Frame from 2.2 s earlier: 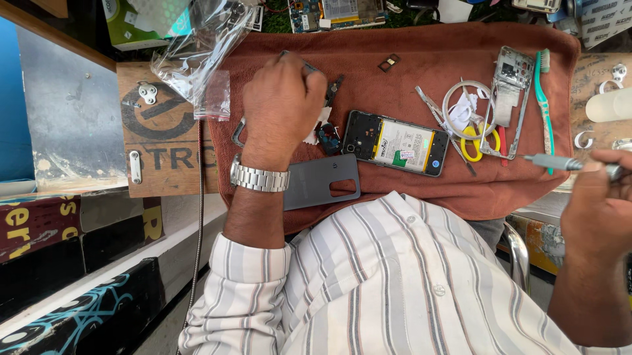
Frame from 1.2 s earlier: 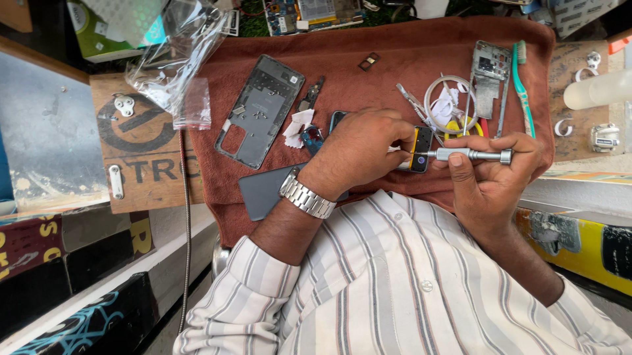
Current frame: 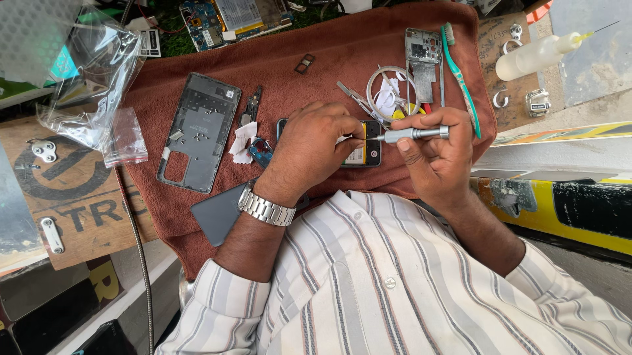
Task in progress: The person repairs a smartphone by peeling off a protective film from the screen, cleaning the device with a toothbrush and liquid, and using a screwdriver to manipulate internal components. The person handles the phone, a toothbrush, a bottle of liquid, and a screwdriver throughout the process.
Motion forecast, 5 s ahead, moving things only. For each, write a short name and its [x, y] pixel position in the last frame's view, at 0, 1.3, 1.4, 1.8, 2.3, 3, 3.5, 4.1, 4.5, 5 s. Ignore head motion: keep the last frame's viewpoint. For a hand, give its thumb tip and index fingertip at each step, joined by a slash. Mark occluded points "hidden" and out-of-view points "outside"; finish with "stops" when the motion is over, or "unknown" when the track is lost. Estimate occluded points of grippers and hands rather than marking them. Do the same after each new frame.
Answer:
silver precision screwdriver: [411, 134] [395, 111] [389, 112] [354, 99] [364, 77] [346, 95] [350, 87] [344, 99] [348, 99] [386, 96]
opened smartphone with exposed battery: [334, 143] [332, 141] [329, 142] [308, 134] stops
left hand: [360, 146]/[358, 139] [368, 161]/[364, 119] [356, 175]/[355, 117] [334, 163]/[315, 107] [214, 100]/[206, 93] [295, 73]/[288, 75] [286, 93]/[285, 87] [193, 118]/[191, 118] [204, 107]/[192, 105] [334, 119]/[333, 112]
right hand: [403, 142]/[426, 120] [384, 118]/[399, 99] [387, 121]/[392, 97] [358, 98]/[362, 91] [346, 93]/[359, 65] [343, 108]/[342, 79] [338, 96]/[346, 71] [342, 108]/[348, 82] [343, 106]/[347, 81] [372, 103]/[399, 77]

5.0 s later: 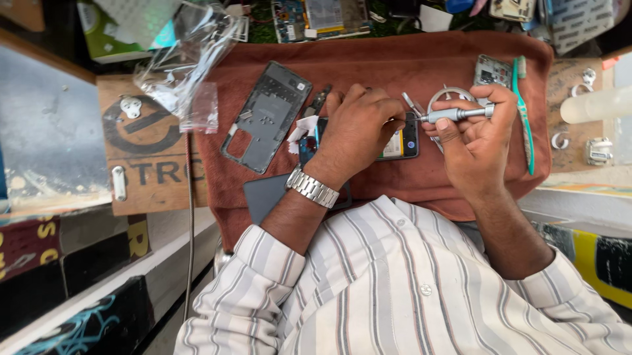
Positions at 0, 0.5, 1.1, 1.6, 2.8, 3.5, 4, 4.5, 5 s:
silver precision screwdriver: [455, 114] [467, 131] [462, 143] [437, 156] [425, 152] [430, 152] [425, 152] [429, 152] [445, 148]
left hand: [397, 127]/[398, 121] [410, 139]/[405, 133] [408, 168]/[418, 151] [397, 163]/[408, 159] [269, 95]/[271, 89] [277, 100]/[274, 95] [277, 99]/[272, 94] [279, 91]/[276, 93] [404, 143]/[396, 137]
right hand: [439, 118]/[473, 98] [451, 134]/[485, 115] [448, 149]/[473, 127] [431, 164]/[444, 145] [432, 144]/[426, 138] [429, 150]/[431, 128] [431, 153]/[426, 141] [421, 157]/[422, 142] [433, 146]/[438, 132]

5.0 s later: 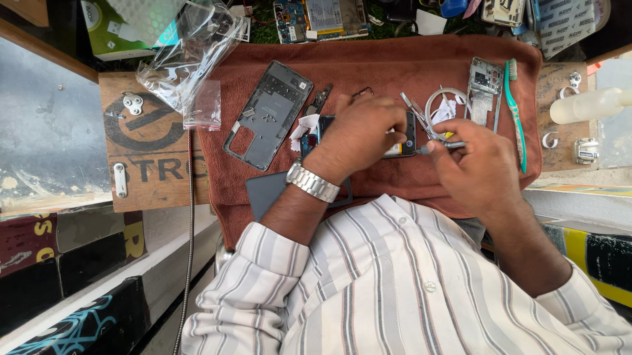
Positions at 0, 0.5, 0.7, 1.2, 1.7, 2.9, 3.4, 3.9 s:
silver precision screwdriver: [444, 147] [459, 142] [457, 142] [453, 134] [447, 139] [428, 135] stops
left hand: [404, 142]/[396, 136] [405, 154]/[401, 147] [405, 154]/[401, 149] [405, 158]/[413, 138] [405, 163]/[415, 141] [272, 93]/[269, 87] [283, 97]/[280, 94] [285, 98]/[284, 92]
right hand: [432, 145]/[438, 130] [453, 137]/[460, 126] [451, 138]/[457, 126] [450, 141]/[457, 125] [450, 146]/[443, 130] [433, 127]/[442, 116] [436, 130]/[436, 111] [443, 129]/[441, 111]

